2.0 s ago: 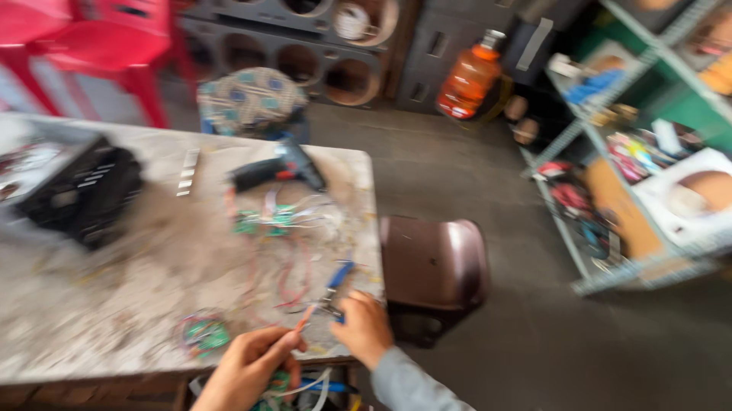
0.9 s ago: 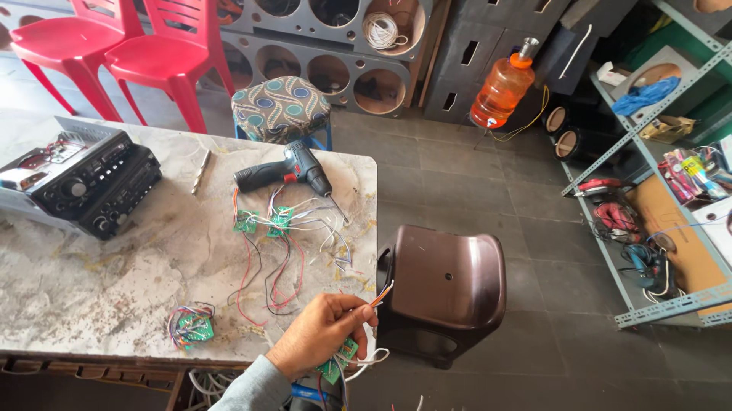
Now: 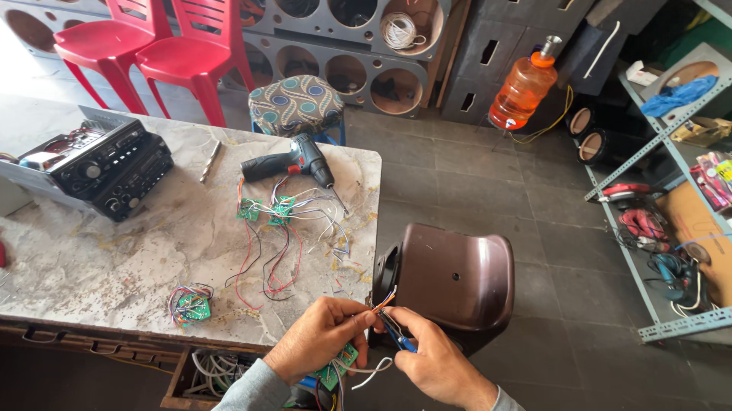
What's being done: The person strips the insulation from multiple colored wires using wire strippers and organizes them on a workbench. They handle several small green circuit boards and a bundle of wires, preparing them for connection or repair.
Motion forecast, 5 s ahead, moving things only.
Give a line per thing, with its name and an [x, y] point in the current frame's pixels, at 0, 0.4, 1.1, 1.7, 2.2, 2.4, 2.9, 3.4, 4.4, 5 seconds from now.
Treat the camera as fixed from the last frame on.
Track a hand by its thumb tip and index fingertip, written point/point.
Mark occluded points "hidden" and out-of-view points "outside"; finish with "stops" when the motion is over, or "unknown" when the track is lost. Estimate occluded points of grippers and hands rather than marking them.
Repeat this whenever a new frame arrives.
blue-handled wire strippers: [396, 331] [394, 330] [360, 297] [367, 282] [400, 306] [419, 328] [427, 341] [289, 308] [289, 300] [289, 300]
green circuit board with wires: [336, 365] [337, 365] [315, 335] [310, 333] [308, 326] [322, 305] [321, 281] [320, 255] stops
green circuit board with multicolored wire bundle: [192, 305] [192, 305] [192, 305] [192, 305] [192, 305] [192, 305] [192, 305] [192, 305] [202, 297] [269, 341]
left hand: [374, 315]/[382, 332] [375, 316]/[382, 333] [343, 291]/[349, 305] [335, 286]/[344, 301] [318, 280]/[327, 293] [323, 256]/[327, 266] [329, 226]/[318, 222] [166, 319]/[160, 312] [202, 314]/[204, 305] [264, 339]/[284, 338]
right hand: [403, 357]/[380, 313] [399, 358]/[372, 320] [353, 312]/[354, 307] [364, 300]/[358, 294] [416, 329]/[390, 263] [421, 358]/[425, 291] [406, 360]/[423, 296] [301, 348]/[278, 329] [291, 349]/[286, 332] [292, 382]/[281, 336]

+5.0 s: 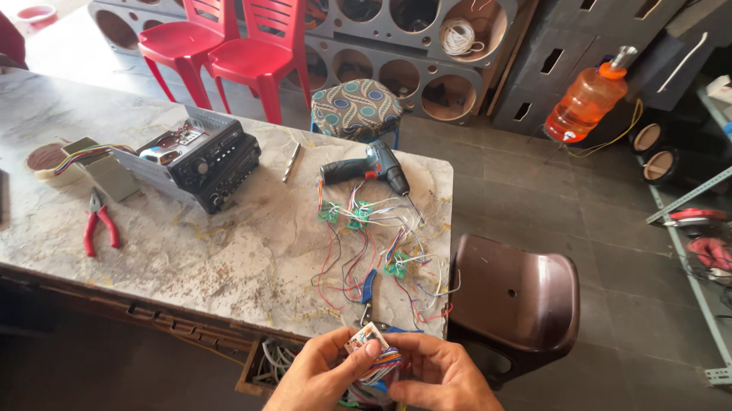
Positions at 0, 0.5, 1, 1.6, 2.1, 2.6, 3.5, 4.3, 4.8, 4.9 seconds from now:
green circuit board with multicolored wire bundle: [372, 348] [421, 375] [416, 315] [445, 383] [487, 404] outside [390, 310] [319, 295] [288, 299] [288, 297]
left hand: [370, 346]/[382, 346] [423, 372]/[417, 376] [409, 304]/[425, 309] [459, 302]/[457, 347] [492, 322]/[493, 367] [457, 332]/[494, 347] [411, 297]/[416, 332] [342, 277]/[340, 310] [237, 252]/[262, 278] [224, 254]/[253, 281]
right hand: [399, 392]/[383, 344] [476, 394]/[467, 385] [447, 396]/[449, 391] [470, 406]/[478, 404] [496, 409]/[506, 352] [526, 392]/[518, 384] [433, 385]/[440, 375] [361, 361]/[363, 339] [373, 371]/[381, 354] [378, 379]/[383, 362]

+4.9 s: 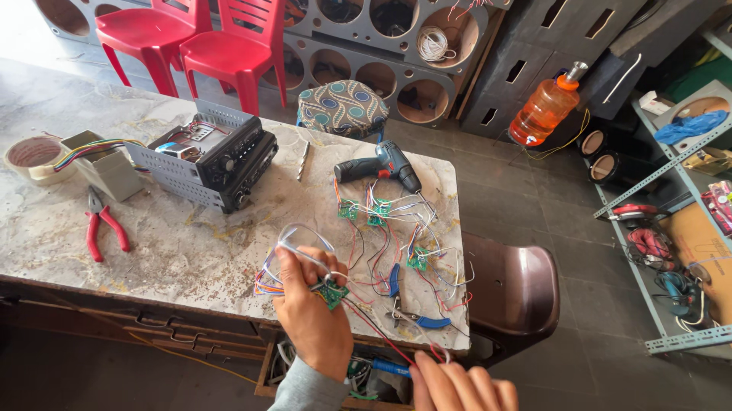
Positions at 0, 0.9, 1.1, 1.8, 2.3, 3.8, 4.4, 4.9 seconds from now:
green circuit board with multicolored wire bundle: [331, 293] [358, 303] [342, 310] [402, 328] [407, 332] [427, 337] [489, 316] [525, 292]
left hand: [277, 250]/[307, 277] [328, 245]/[352, 281] [310, 248]/[332, 283] [347, 263]/[390, 312] [339, 270]/[386, 316] [365, 284]/[417, 328] [449, 265]/[497, 286] [514, 260]/[535, 280]
right hand: [417, 370]/[424, 353] [448, 373]/[464, 331] [464, 357]/[467, 343] [413, 373]/[403, 367] [423, 380]/[414, 381] [437, 384]/[419, 376] [519, 326]/[500, 321] [527, 316]/[528, 297]

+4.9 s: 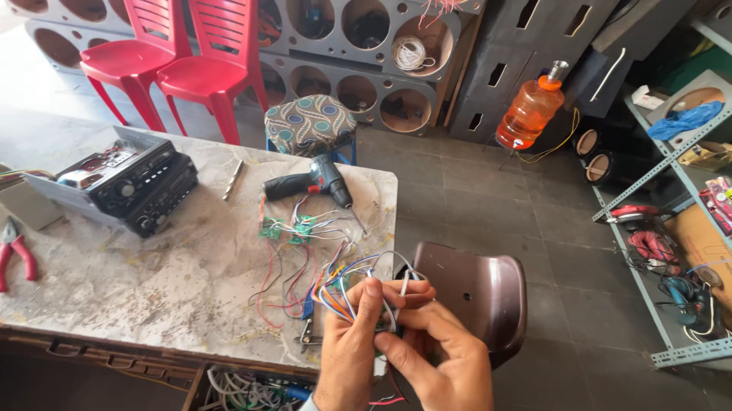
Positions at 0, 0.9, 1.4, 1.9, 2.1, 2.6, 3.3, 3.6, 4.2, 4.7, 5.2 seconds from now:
green circuit board with multicolored wire bundle: [383, 317] [361, 316] [366, 323] [345, 322] [328, 318] [323, 314] [288, 330] [302, 328] [342, 331] [378, 302] [359, 310]
left hand: [366, 282]/[395, 303] [311, 272]/[349, 288] [336, 265]/[375, 288] [308, 266]/[349, 276] [294, 258]/[329, 272] [284, 253]/[325, 268] [237, 275]/[276, 294] [244, 275]/[283, 297] [308, 270]/[357, 287] [365, 279]/[377, 292] [354, 308]/[357, 294]
right hand: [386, 343]/[392, 321] [415, 312]/[410, 315] [402, 328]/[407, 308] [406, 339]/[409, 347] [417, 349]/[409, 356] [463, 346]/[459, 346] [365, 339]/[370, 340] [409, 346]/[407, 347] [370, 324]/[364, 305] [399, 312]/[390, 299] [407, 311]/[413, 297]

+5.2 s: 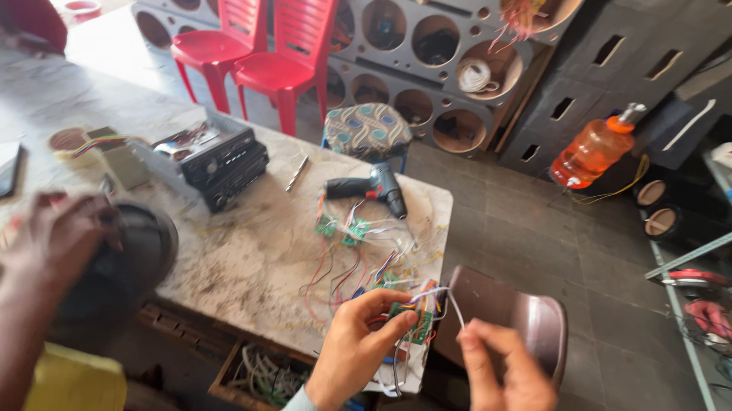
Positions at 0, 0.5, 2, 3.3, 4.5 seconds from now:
green circuit board with multicolored wire bundle: [413, 323] [407, 345] [377, 348] [350, 336] [342, 340]
left hand: [410, 320]/[412, 306] [417, 341]/[416, 332] [378, 322]/[379, 325] [346, 316]/[353, 313] [338, 314]/[350, 309]
right hand: [461, 334]/[468, 321] [429, 351]/[415, 323] [389, 339]/[385, 315] [358, 324]/[357, 316] [353, 319]/[350, 314]

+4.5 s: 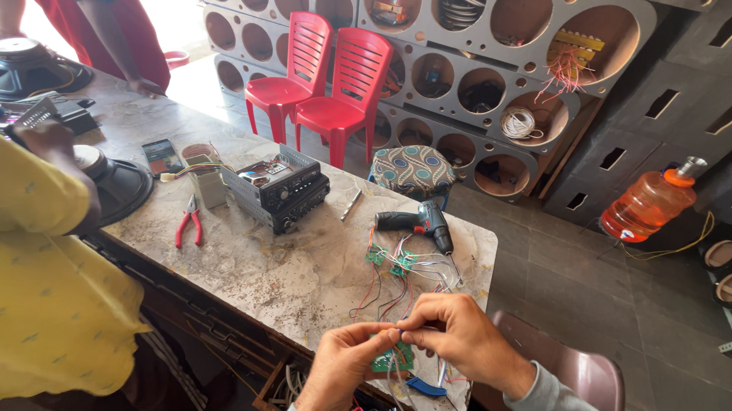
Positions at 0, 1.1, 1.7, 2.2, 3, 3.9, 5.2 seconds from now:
green circuit board with multicolored wire bundle: [392, 357] [375, 360] [368, 369] [360, 366] [364, 352] [358, 349] [344, 357]
left hand: [390, 333]/[400, 330] [375, 346]/[378, 337] [370, 352]/[373, 342] [361, 349]/[366, 339] [362, 335]/[368, 325] [358, 327]/[368, 320] [346, 335]/[357, 327]
right hand: [405, 338]/[402, 333] [413, 373]/[402, 329] [403, 364]/[393, 344] [443, 348]/[432, 349] [388, 334]/[381, 328] [377, 322]/[375, 322] [394, 365]/[379, 317]

